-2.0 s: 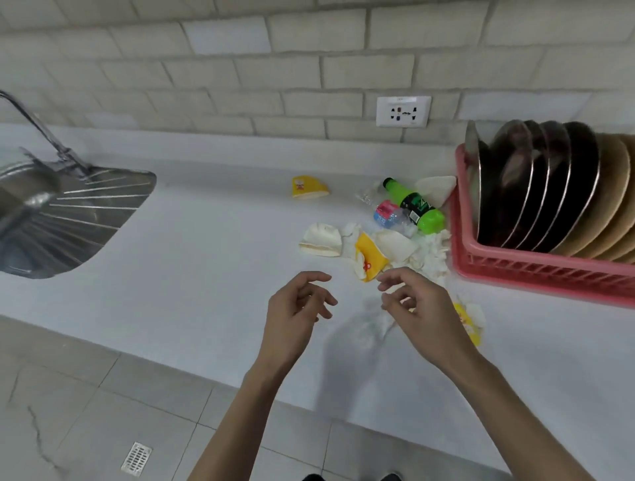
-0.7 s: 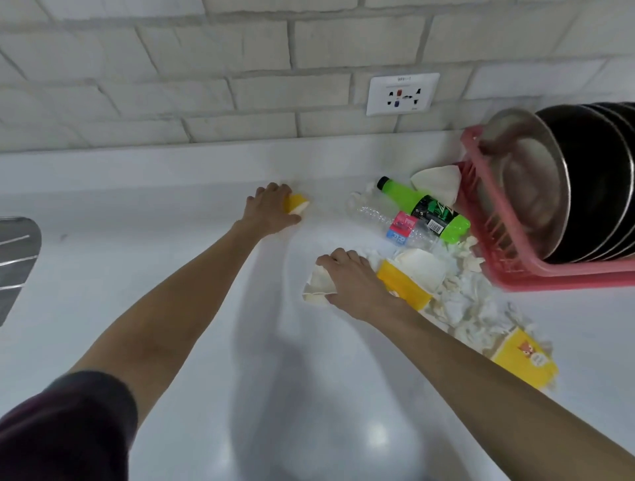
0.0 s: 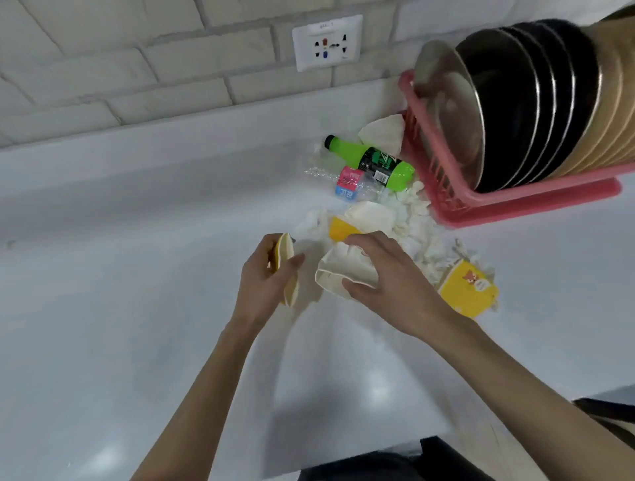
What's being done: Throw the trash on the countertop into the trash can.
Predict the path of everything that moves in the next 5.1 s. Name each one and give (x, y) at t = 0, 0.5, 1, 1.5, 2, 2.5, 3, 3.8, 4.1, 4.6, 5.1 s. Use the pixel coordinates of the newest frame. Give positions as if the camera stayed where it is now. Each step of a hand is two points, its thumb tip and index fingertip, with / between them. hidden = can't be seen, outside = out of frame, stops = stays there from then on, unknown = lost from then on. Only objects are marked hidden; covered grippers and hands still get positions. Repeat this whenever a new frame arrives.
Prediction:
crushed white paper cup: (344, 270) outside outside outside outside (587, 388) (546, 366) (539, 368) stops
flattened yellow paper cup: (286, 268) outside outside outside outside (553, 384) (537, 385) (515, 376) stops
left hand: (299, 255)/(295, 245) outside outside outside outside (552, 379)/(554, 376) (533, 389)/(537, 376) (549, 389)/(547, 388) (621, 390)/(625, 397) outside (558, 435)/(573, 433)
right hand: (345, 282)/(343, 241) outside outside outside outside (583, 386)/(575, 388) (547, 373)/(549, 368) (577, 384)/(573, 372) outside outside (599, 444)/(587, 442)

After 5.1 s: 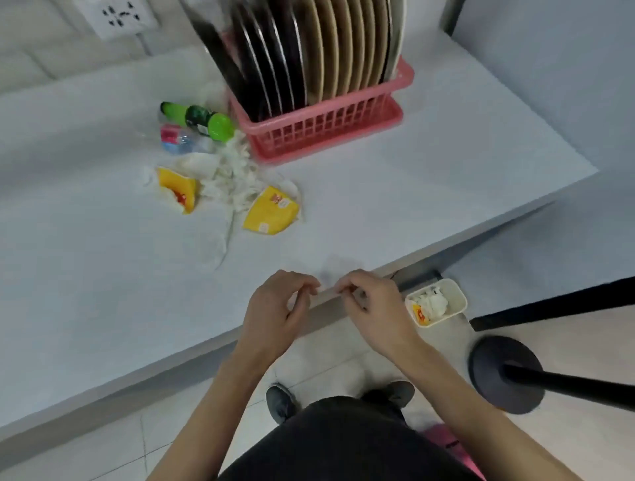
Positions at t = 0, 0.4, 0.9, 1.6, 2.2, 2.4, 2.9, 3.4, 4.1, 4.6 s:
long twisted white tissue: (220, 241) (220, 241) (220, 241) (173, 229) (117, 215) (143, 224) (146, 248) (125, 238) (168, 222) (309, 228)
crumpled white tissue piece: (289, 189) (289, 189) (289, 189) (291, 189) (298, 181) (289, 184) (275, 200) (250, 202) hidden hidden
left hand: (302, 289)/(318, 287) (171, 284)/(190, 280) (215, 246)/(217, 221) (163, 233)/(176, 228) (119, 219)/(118, 209) (131, 224)/(145, 206) (156, 248)/(154, 248) (124, 233)/(142, 218) (191, 219)/(192, 220) (323, 203)/(319, 227)
right hand: (345, 295)/(334, 294) (242, 273)/(229, 278) (265, 247)/(255, 245) (302, 198)/(294, 187) (300, 175)/(296, 174) (292, 177)/(281, 182) (260, 206)/(265, 210) (227, 207)/(222, 214) (239, 204)/(257, 223) (370, 225)/(392, 255)

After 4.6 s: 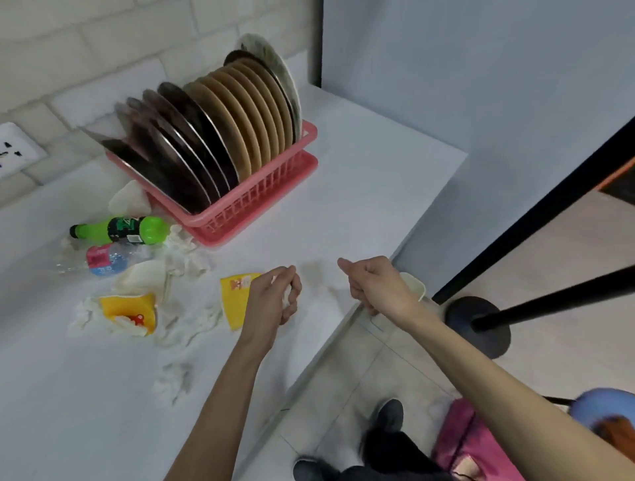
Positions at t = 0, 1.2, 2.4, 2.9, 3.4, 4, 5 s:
long twisted white tissue: (289, 294) (429, 246) hidden hidden hidden hidden hidden
crumpled white tissue ball: (173, 382) (173, 382) (173, 382) (173, 382) (173, 382) (173, 382) (158, 383)
left hand: (291, 266)/(298, 288) (437, 246)/(439, 252) (402, 319)/(387, 294) (399, 307)/(392, 285) (436, 272)/(439, 277) (404, 278)/(414, 279) (164, 379)/(166, 368)
right hand: (341, 266)/(374, 284) (466, 249)/(482, 258) (403, 291)/(402, 293) (411, 290)/(412, 291) (455, 275)/(452, 279) (421, 280)/(420, 285) (216, 354)/(215, 363)

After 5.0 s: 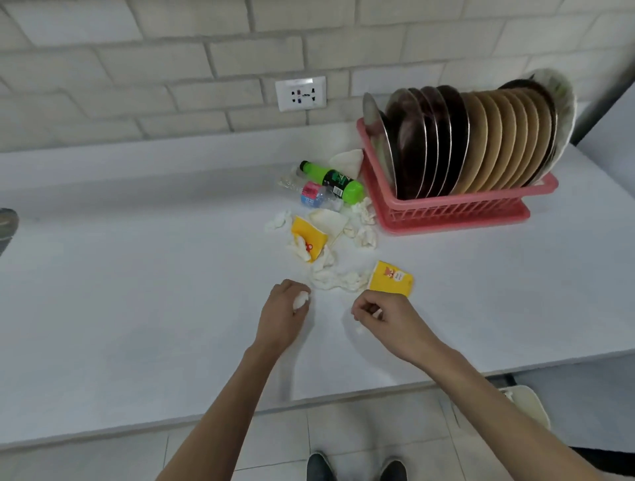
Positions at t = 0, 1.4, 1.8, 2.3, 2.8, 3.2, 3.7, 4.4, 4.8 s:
crushed yellow paper cup with red print: (309, 239) (345, 237) (507, 319) outside outside (557, 467) (525, 451) (505, 413) (500, 413)
crumpled white tissue ball: (301, 300) (290, 278) (451, 304) outside (632, 442) (551, 416) hidden hidden hidden
left hand: (305, 300)/(309, 294) (301, 274)/(304, 285) (454, 312)/(460, 310) outside (598, 428)/(612, 442) (536, 421)/(538, 419) (502, 414)/(505, 401) (489, 427)/(497, 396) (516, 412)/(525, 418)
right hand: (358, 313)/(355, 319) (348, 257)/(364, 259) (503, 328)/(515, 343) outside outside (570, 471)/(569, 470) (531, 453)/(534, 451) (523, 420)/(522, 414) (541, 445)/(535, 441)

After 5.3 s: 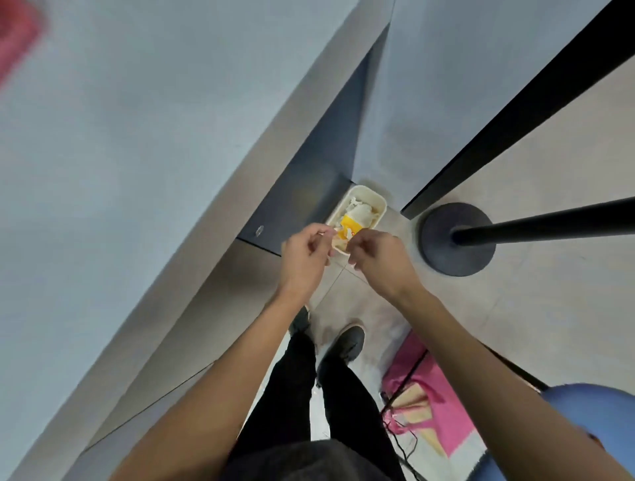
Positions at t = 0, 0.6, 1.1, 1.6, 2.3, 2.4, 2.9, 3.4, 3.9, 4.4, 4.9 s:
left hand: (327, 235)/(336, 239) outside outside outside outside outside outside outside outside outside outside
right hand: (356, 251)/(348, 256) outside outside outside outside outside outside outside outside outside outside

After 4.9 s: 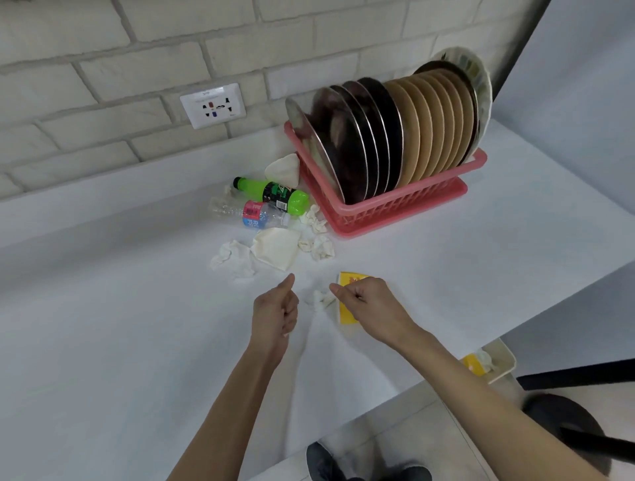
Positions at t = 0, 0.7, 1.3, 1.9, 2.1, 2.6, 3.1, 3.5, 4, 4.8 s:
crumpled white tissue strip: hidden hidden (590, 354) (509, 359) (494, 360) hidden hidden hidden hidden hidden
left hand: (293, 278)/(283, 308) (584, 343)/(575, 348) (595, 365)/(590, 370) (520, 367)/(515, 369) (494, 367)/(497, 368) (476, 366)/(484, 365) (493, 363)/(502, 365) (547, 364)/(559, 368) (601, 361)/(617, 366) (333, 345)/(348, 343)
right hand: (332, 285)/(366, 305) (613, 369)/outside (617, 385)/outside (530, 374)/(543, 388) (516, 374)/(523, 388) (501, 360)/(500, 362) (516, 368)/(514, 362) (580, 378)/(571, 377) (620, 367)/(616, 370) (388, 336)/(384, 341)

